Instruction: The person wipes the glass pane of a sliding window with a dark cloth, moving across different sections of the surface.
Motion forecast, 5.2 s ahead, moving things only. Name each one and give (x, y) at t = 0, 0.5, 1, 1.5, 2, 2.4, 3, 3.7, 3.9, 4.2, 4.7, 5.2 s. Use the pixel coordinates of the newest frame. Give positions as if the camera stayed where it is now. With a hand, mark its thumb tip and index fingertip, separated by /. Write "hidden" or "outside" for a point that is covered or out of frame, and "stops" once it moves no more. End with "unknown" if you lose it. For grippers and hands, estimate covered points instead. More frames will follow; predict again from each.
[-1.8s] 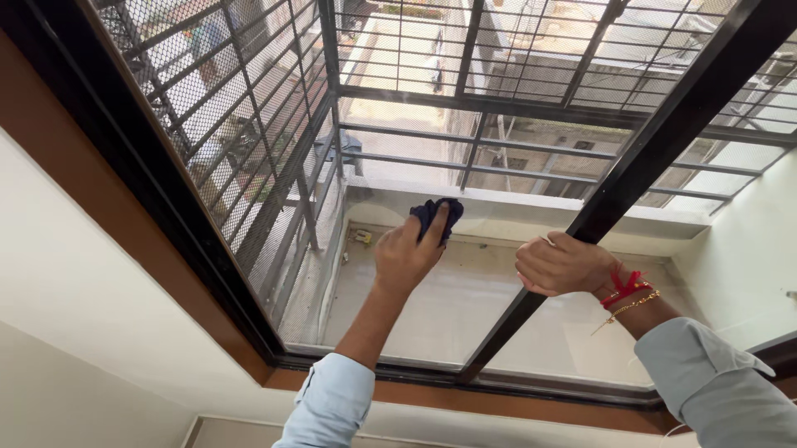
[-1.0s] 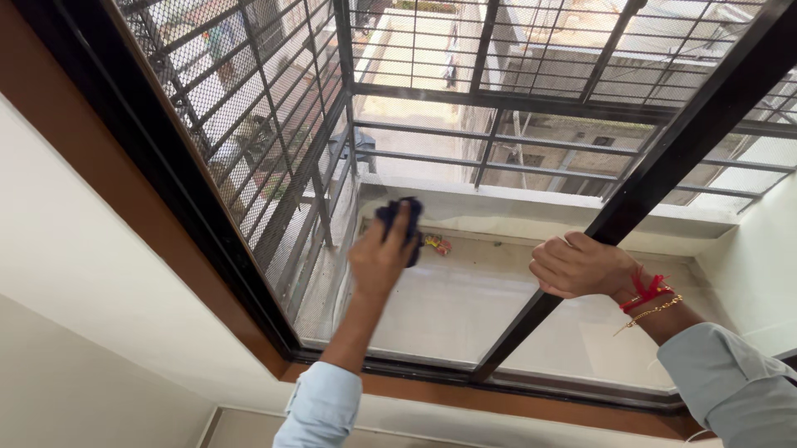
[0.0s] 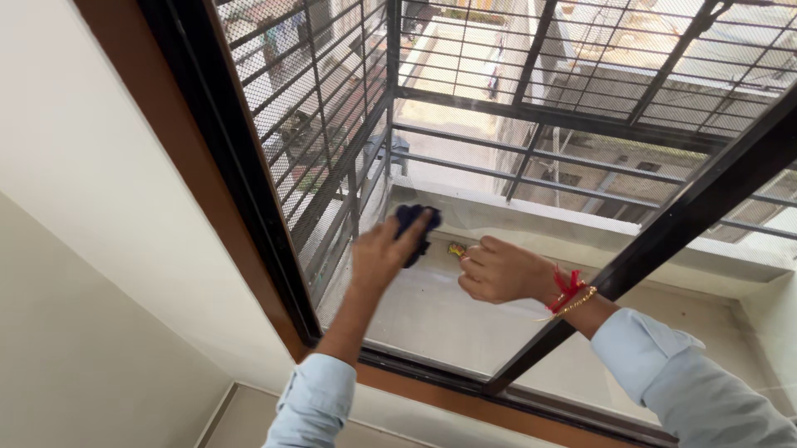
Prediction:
dark navy cloth: (416, 230) (336, 214) (362, 223) (275, 205) (345, 221) (316, 222) (349, 228) (403, 241) (362, 236) (392, 236) (372, 240) (423, 243)
left hand: (423, 238)/(427, 211) (345, 214)/(336, 185) (357, 220)/(373, 202) (280, 203)/(272, 180) (354, 229)/(347, 200) (327, 222)/(313, 197) (355, 231)/(349, 205) (410, 248)/(407, 218) (370, 243)/(364, 213) (405, 239)/(391, 213) (381, 244)/(373, 215) (436, 246)/(419, 222)
right hand: (467, 282)/(480, 277) (460, 256)/(466, 248) (461, 264)/(466, 246) (459, 266)/(468, 246) (462, 264)/(457, 240) (460, 262)/(466, 243) (459, 263)/(465, 244) (460, 261)/(469, 247) (460, 261)/(467, 245) (461, 260)/(472, 248) (465, 260)/(471, 247) (463, 265)/(467, 253)

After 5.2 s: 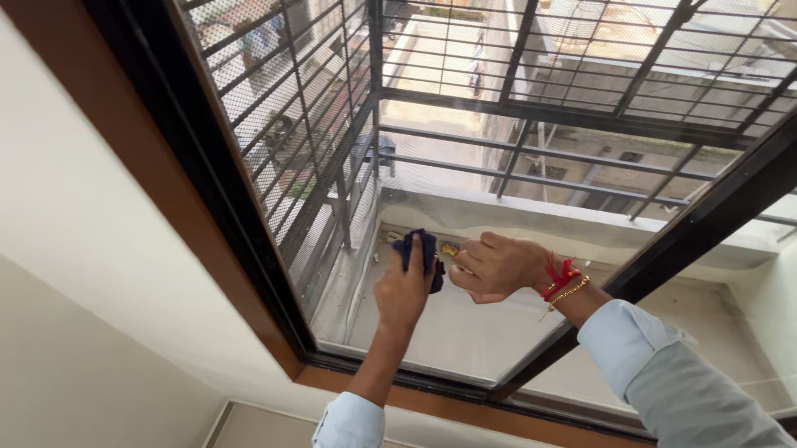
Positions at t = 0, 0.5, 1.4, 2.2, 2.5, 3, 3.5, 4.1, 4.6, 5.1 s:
dark navy cloth: (420, 256) (422, 252) (441, 251) (416, 251) (348, 238) (341, 238) (337, 238) (346, 238) (430, 255) (391, 248)
left hand: (433, 260)/(415, 235) (429, 267)/(384, 235) (277, 259)/(271, 228) (257, 243)/(255, 227) (258, 247)/(254, 231) (266, 249)/(261, 231) (263, 246)/(259, 231) (260, 248)/(263, 224) (257, 242)/(256, 226) (258, 241)/(258, 223)
right hand: (463, 280)/(467, 268) (453, 283)/(435, 264) (431, 267)/(428, 254) (396, 255)/(392, 244) (332, 257)/(321, 243) (318, 252)/(314, 242) (326, 263)/(322, 251) (329, 257)/(321, 242) (413, 264)/(407, 254) (379, 261)/(368, 248)

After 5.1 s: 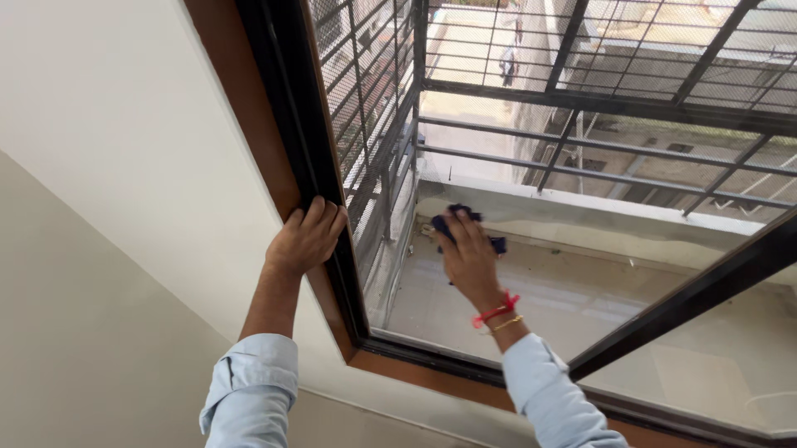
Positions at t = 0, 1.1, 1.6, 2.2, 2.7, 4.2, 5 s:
dark navy cloth: (461, 230) (563, 242) (497, 229) (536, 238) (590, 254) (460, 236) (407, 227)
right hand: (448, 244)/(438, 231) (541, 250)/(541, 238) (480, 245)/(471, 233) (511, 248)/(510, 232) (566, 262)/(569, 248) (440, 252)/(435, 244) (391, 247)/(382, 229)

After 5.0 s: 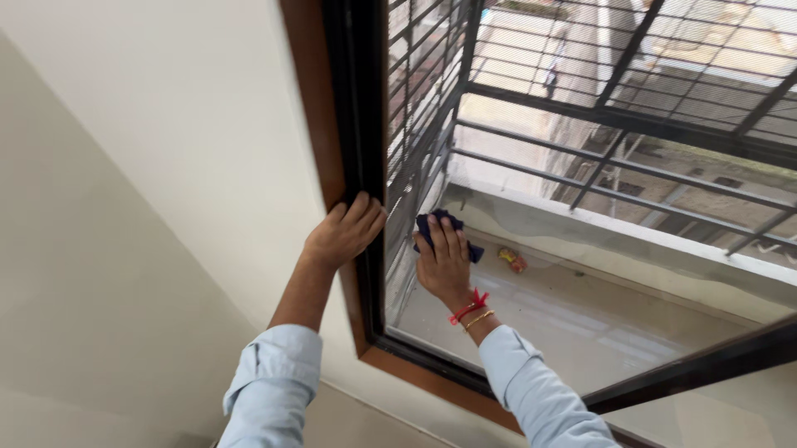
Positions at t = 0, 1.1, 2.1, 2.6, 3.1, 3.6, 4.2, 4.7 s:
dark navy cloth: (443, 234) (417, 249) (460, 255) (497, 269) (481, 263) (515, 282) (560, 291) (536, 275)
left hand: (371, 222)/(375, 207) (376, 220)/(371, 208) (376, 222)/(371, 212) (374, 221)/(370, 211) (371, 220)/(366, 212) (368, 218)/(364, 213) (367, 218)/(363, 211) (448, 258)/(426, 240)
right hand: (424, 251)/(418, 232) (402, 264)/(393, 246) (450, 267)/(443, 239) (488, 285)/(491, 260) (471, 273)/(464, 247) (504, 294)/(504, 270) (546, 299)/(551, 280) (529, 294)/(524, 270)

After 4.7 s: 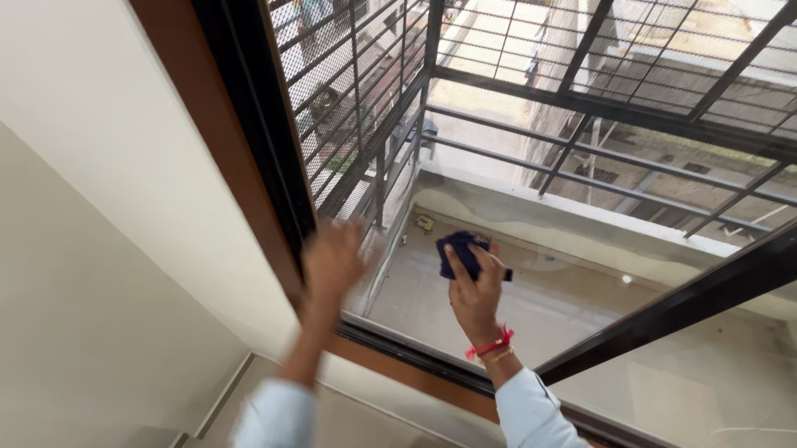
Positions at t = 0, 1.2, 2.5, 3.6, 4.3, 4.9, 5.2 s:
dark navy cloth: (464, 254) (557, 284) (637, 313) (621, 315) (558, 292) (503, 282) (542, 290)
left hand: (378, 238)/(356, 220) (546, 301)/(557, 266) (626, 334)/(649, 299) (614, 333)/(636, 303) (553, 311)/(568, 275) (506, 293)/(505, 260) (539, 304)/(550, 274)
right hand: (460, 273)/(451, 249) (614, 330)/(627, 321) (624, 345)/(643, 325) (632, 338)/(646, 310) (607, 328)/(632, 308) (605, 323)/(628, 309) (603, 322)/(625, 314)

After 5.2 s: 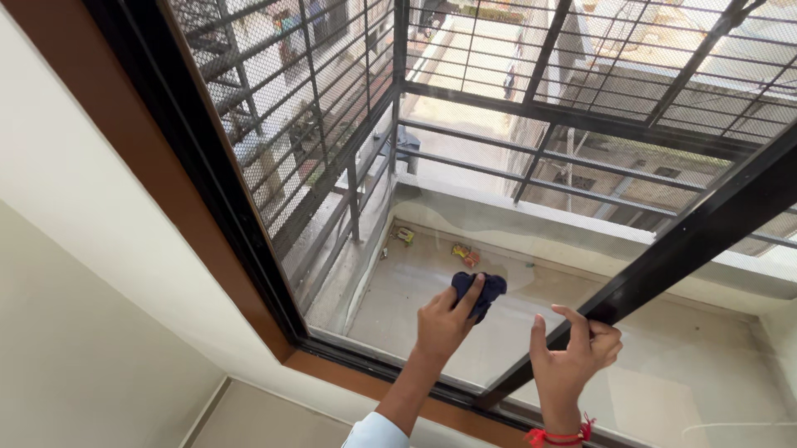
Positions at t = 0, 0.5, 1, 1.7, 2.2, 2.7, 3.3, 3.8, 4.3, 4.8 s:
dark navy cloth: (478, 292) (401, 271) (400, 279) (396, 267) (317, 245) (318, 251) (327, 255) (299, 259) stops
left hand: (479, 307)/(482, 276) (403, 286)/(401, 254) (393, 292)/(403, 260) (389, 283)/(398, 255) (311, 257)/(314, 228) (308, 256)/(310, 231) (324, 267)/(318, 246) (301, 266)/(293, 250) stops
right hand: (537, 320)/(554, 310) (505, 317)/(513, 311) (463, 300)/(467, 293) (431, 292)/(434, 288) (420, 295)/(422, 290) (407, 304)/(405, 295) (408, 303)/(413, 284) (431, 311)/(438, 295) (495, 330)/(500, 326) (489, 336)/(501, 330)

